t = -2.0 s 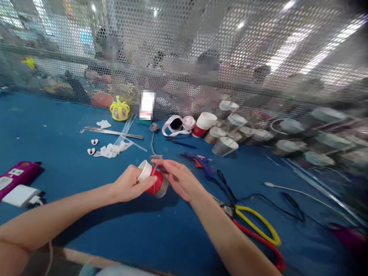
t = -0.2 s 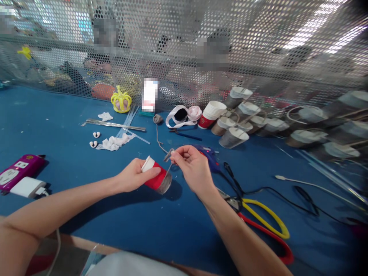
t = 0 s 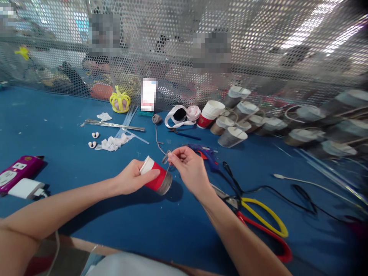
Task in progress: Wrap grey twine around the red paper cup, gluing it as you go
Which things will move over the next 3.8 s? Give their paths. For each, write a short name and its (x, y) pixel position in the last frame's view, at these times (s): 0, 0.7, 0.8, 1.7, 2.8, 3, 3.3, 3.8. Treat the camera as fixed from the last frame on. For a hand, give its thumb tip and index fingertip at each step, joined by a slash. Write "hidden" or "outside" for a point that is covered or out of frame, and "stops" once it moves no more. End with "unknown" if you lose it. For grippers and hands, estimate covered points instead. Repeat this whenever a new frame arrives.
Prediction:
red paper cup: (156, 176) (156, 175) (156, 175) (156, 176) (155, 170) (156, 170) (156, 175) (155, 192)
grey twine: (162, 150) (160, 148) (160, 148) (159, 150) (165, 148) (165, 147) (170, 148) (149, 147)
left hand: (159, 171)/(151, 181) (156, 175)/(141, 185) (157, 176)/(142, 186) (156, 175)/(141, 185) (160, 167)/(161, 168) (161, 175)/(162, 173) (162, 180)/(160, 180) (165, 180)/(151, 191)
right hand: (168, 153)/(173, 157) (163, 159)/(167, 162) (162, 159)/(166, 163) (161, 161)/(165, 164) (171, 165)/(169, 174) (171, 165)/(170, 163) (174, 160)/(175, 160) (144, 136)/(141, 137)

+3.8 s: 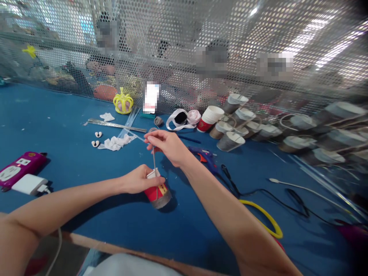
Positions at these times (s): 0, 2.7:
red paper cup: (158, 191) (152, 169)
grey twine: (154, 147) (166, 150)
left hand: (168, 180)/(154, 190) (155, 157)/(154, 170)

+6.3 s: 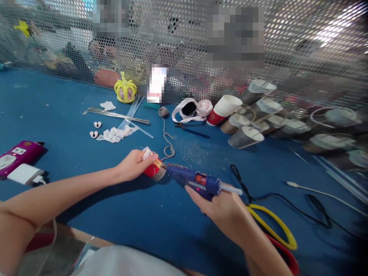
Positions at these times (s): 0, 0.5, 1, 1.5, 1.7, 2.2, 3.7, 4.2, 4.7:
blue hot glue gun: (198, 182) (199, 181) (200, 180) (200, 182) (199, 183) (198, 178) (193, 188) (196, 176) (225, 149)
left hand: (157, 155)/(156, 166) (158, 157)/(156, 168) (157, 158)/(155, 170) (158, 159)/(154, 172) (158, 159)/(154, 171) (158, 159)/(151, 173) (158, 156)/(157, 170) (158, 159)/(149, 172) (157, 156)/(146, 169)
right hand: (192, 181)/(189, 189) (192, 182)/(189, 192) (192, 184)/(193, 193) (195, 183)/(191, 192) (192, 188)/(191, 193) (190, 183)/(197, 195) (189, 188)/(188, 197) (186, 182)/(198, 195) (212, 155)/(215, 160)

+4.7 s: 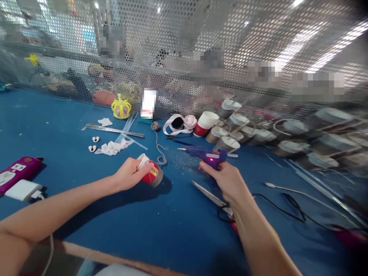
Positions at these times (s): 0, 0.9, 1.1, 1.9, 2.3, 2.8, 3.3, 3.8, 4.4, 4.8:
red paper cup: (151, 172) (156, 186) (156, 189) (154, 186) (153, 180) (156, 186) (156, 186) (155, 186) (155, 183) (151, 169)
grey twine: (160, 153) (155, 153) (156, 157) (154, 157) (160, 162) (160, 163) (159, 160) (158, 159) (157, 157) (155, 153)
blue hot glue gun: (208, 156) (199, 164) stops
left hand: (152, 164)/(143, 177) (154, 187)/(138, 195) (157, 188)/(143, 198) (160, 184)/(149, 192) (159, 171)/(153, 181) (159, 181)/(152, 192) (156, 184)/(143, 195) (155, 187)/(143, 195) (155, 178)/(144, 189) (153, 172)/(156, 175)
right hand: (198, 162)/(201, 166) (174, 155)/(146, 168) (168, 172)/(152, 163) (161, 172)/(161, 173) (174, 164)/(176, 166) (171, 165)/(172, 169) (168, 168)/(170, 173) (164, 171)/(167, 175) (164, 167)/(165, 175) (161, 174)/(162, 171)

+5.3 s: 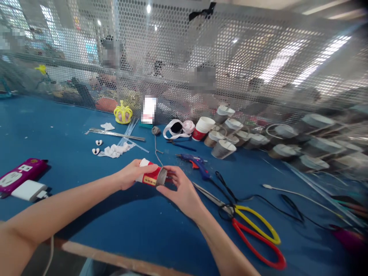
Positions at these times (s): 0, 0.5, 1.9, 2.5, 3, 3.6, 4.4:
red paper cup: (152, 174) (159, 191) (146, 185) stops
grey twine: (157, 156) (158, 163) (157, 151) stops
blue hot glue gun: (197, 163) (197, 163) (195, 162) (194, 166) (192, 193) (188, 197) (189, 199)
left hand: (159, 167)/(160, 172) (168, 190)/(160, 195) (150, 172)/(147, 184) (150, 174)/(141, 186) (148, 171)/(146, 184) stops
right hand: (158, 185)/(163, 169) (184, 158)/(162, 159) (194, 154)/(196, 150) (184, 174)/(186, 176) (179, 196)/(180, 202) (175, 202)/(177, 208) (174, 205)/(177, 210)

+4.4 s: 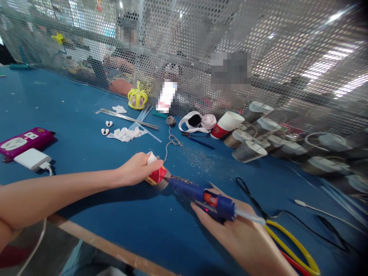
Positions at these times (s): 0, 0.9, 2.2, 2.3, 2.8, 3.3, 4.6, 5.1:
blue hot glue gun: (207, 200) (212, 195) (208, 185) (209, 187) (209, 192) (205, 199) (209, 186) (211, 191)
left hand: (163, 161)/(158, 177) (164, 166)/(153, 180) (164, 169)/(146, 179) (163, 169)/(146, 180) (164, 165)/(154, 180) (162, 162)/(158, 177) (164, 168)/(149, 181) (164, 165)/(159, 177)
right hand: (192, 204)/(195, 211) (198, 197)/(204, 206) (197, 193)/(217, 216) (196, 194)/(219, 219) (201, 194)/(202, 206) (195, 201)/(199, 216) (196, 193)/(209, 209) (197, 197)/(209, 211)

